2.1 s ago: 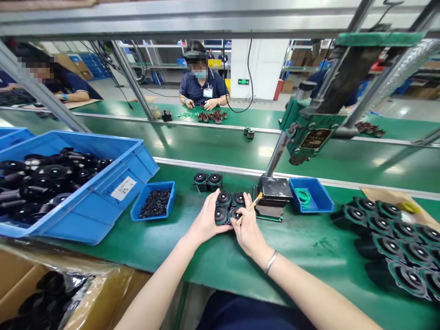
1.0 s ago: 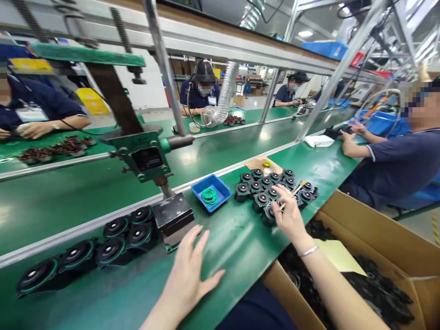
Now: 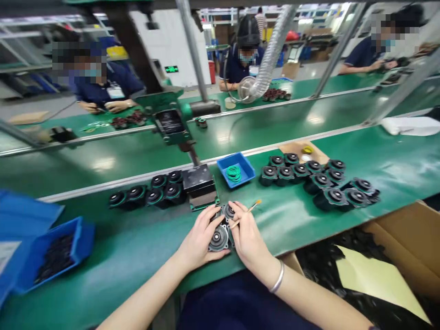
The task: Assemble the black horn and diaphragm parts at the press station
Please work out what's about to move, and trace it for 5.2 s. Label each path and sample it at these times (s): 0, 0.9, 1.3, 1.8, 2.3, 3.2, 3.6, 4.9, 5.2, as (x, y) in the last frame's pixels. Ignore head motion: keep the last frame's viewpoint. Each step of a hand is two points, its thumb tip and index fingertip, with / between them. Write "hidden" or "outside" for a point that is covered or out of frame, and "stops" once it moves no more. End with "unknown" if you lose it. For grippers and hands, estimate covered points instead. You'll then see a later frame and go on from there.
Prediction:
small wooden-handled brush: (246, 213) (190, 198) (172, 206) (185, 214) (169, 215) (169, 227) (178, 227) (159, 269) (185, 222)
set of four black horn housings: (223, 227) (204, 233) (206, 235) (205, 235) (203, 235) stops
left hand: (227, 248)/(227, 217) (199, 272)/(167, 216) (201, 272)/(168, 217) (201, 272)/(167, 217) (201, 272)/(165, 218) (200, 271)/(167, 217) (201, 266)/(167, 216) (202, 268)/(170, 216) (200, 264)/(168, 216)
right hand: (233, 222)/(232, 222) (196, 196)/(187, 199) (170, 206)/(171, 209) (182, 220)/(182, 218) (169, 220)/(165, 217) (173, 229)/(170, 231) (177, 232)/(176, 233) (157, 290)/(164, 298) (198, 225)/(183, 228)

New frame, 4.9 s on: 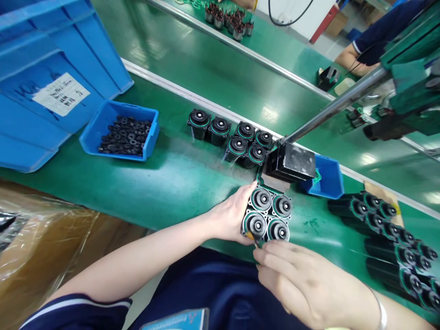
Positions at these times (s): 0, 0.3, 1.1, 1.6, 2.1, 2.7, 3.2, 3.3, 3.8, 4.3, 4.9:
small wooden-handled brush: (255, 243) (306, 217) (303, 185) outside (427, 214) (433, 211) outside (433, 203) (314, 184) (321, 193) (323, 213)
set of four black horn housings: (268, 216) (266, 216) (260, 217) (268, 214) (261, 211) (261, 211) (261, 211) (261, 211) (261, 216) stops
left hand: (256, 249)/(256, 182) (257, 245)/(258, 182) (255, 240)/(260, 183) (273, 208)/(291, 179) (279, 211)/(305, 195) (280, 211)/(302, 194) (276, 209)/(302, 181) (275, 211)/(303, 179) (276, 213)/(301, 172) (272, 213)/(301, 173) (275, 213)/(303, 177)
right hand: (273, 279)/(260, 280) (323, 233)/(319, 231) (301, 190)/(298, 187) outside outside outside outside outside (314, 190)/(312, 188) (317, 198)/(316, 196) (315, 213)/(324, 213)

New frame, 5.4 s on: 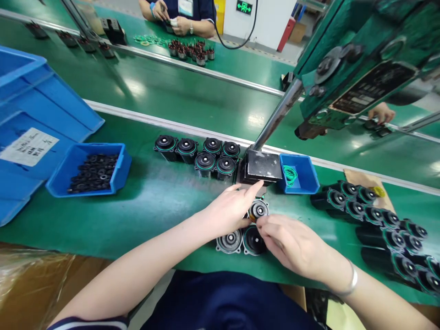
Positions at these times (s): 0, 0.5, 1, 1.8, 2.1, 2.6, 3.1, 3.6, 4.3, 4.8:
small wooden-handled brush: (258, 221) (279, 226) (267, 221) (271, 255) (259, 262) (292, 237) (272, 228) (195, 196) (216, 199) outside
set of four black horn housings: (243, 226) (247, 226) (248, 226) (248, 229) (247, 229) (250, 232) (242, 236) (164, 208) (172, 152) (237, 163)
left hand: (249, 219)/(265, 183) (250, 254)/(264, 203) (245, 247)/(254, 208) (245, 249)/(258, 209) (246, 248)/(256, 209) (249, 264)/(257, 212) (247, 262)/(256, 213) (166, 223)/(166, 186) (177, 174)/(176, 137) (255, 234)/(288, 211)
right hand: (266, 236)/(259, 234) (285, 234)/(284, 234) (269, 226)/(268, 226) (268, 261)/(265, 263) (271, 292)/(260, 292) (289, 238)/(284, 220) (265, 234)/(260, 219) (181, 216)/(176, 198) (207, 214)/(200, 200) outside

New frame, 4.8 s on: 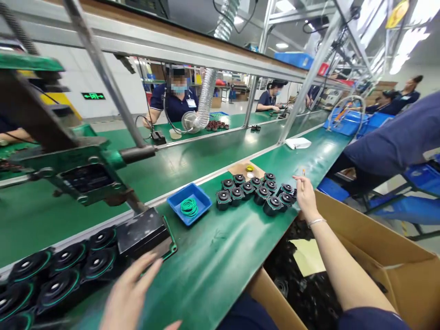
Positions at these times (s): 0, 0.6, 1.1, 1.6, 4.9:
small wooden-handled brush: (303, 181) (281, 177) (278, 185) (246, 229) hidden
set of four black horn housings: (276, 198) (274, 195) (270, 202) (225, 251) (152, 313)
left hand: (164, 307)/(158, 263) (278, 215)/(272, 187) (275, 220)/(270, 195) (226, 276)/(220, 239) outside/(90, 322)
right hand: (299, 181)/(294, 179) (278, 183)/(273, 179) (275, 191)/(269, 189) (245, 234)/(236, 229) unknown

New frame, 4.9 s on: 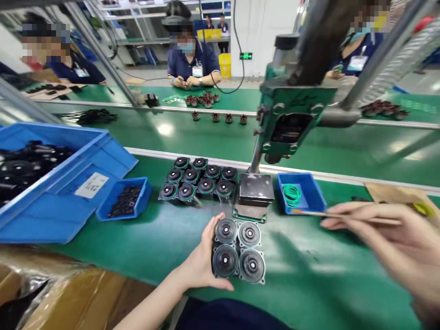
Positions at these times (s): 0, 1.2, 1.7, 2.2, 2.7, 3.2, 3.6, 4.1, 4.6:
small wooden-handled brush: hidden (232, 235) (215, 226) (215, 244) (220, 242) (232, 267) (215, 266) (201, 274) (241, 248)
left hand: (233, 294)/(214, 219) (232, 291)/(209, 219) (234, 292)/(210, 218) (232, 292)/(210, 219) (234, 291)/(211, 218) (233, 281)/(213, 221) (233, 284)/(212, 222) stops

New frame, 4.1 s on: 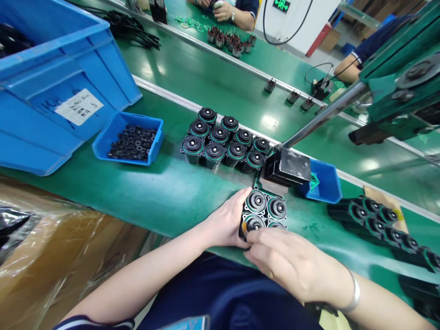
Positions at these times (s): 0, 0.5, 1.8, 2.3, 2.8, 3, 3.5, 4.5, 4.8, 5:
small wooden-handled brush: (250, 237) (301, 220) (313, 221) (294, 205) (320, 225) (314, 227) (307, 217) (290, 252) (301, 259) (307, 247)
set of four black horn housings: (265, 216) (265, 219) (273, 219) (272, 220) (276, 219) (276, 219) (275, 220) (271, 219) stops
left hand: (253, 246)/(249, 190) (253, 248)/(251, 187) (270, 216)/(290, 182) (270, 219)/(286, 179) (273, 227)/(290, 186) (273, 246)/(292, 200) (268, 240)/(290, 202) (270, 241)/(294, 203) (276, 244)/(292, 205) (273, 243)/(294, 207)
right hand: (260, 259)/(251, 258) (321, 240)/(307, 239) (305, 224)/(307, 220) (290, 209)/(291, 208) (319, 230)/(310, 231) (311, 233)/(304, 233) (305, 224)/(304, 225) (300, 267)/(291, 271) (317, 293)/(308, 295) (324, 278)/(312, 277)

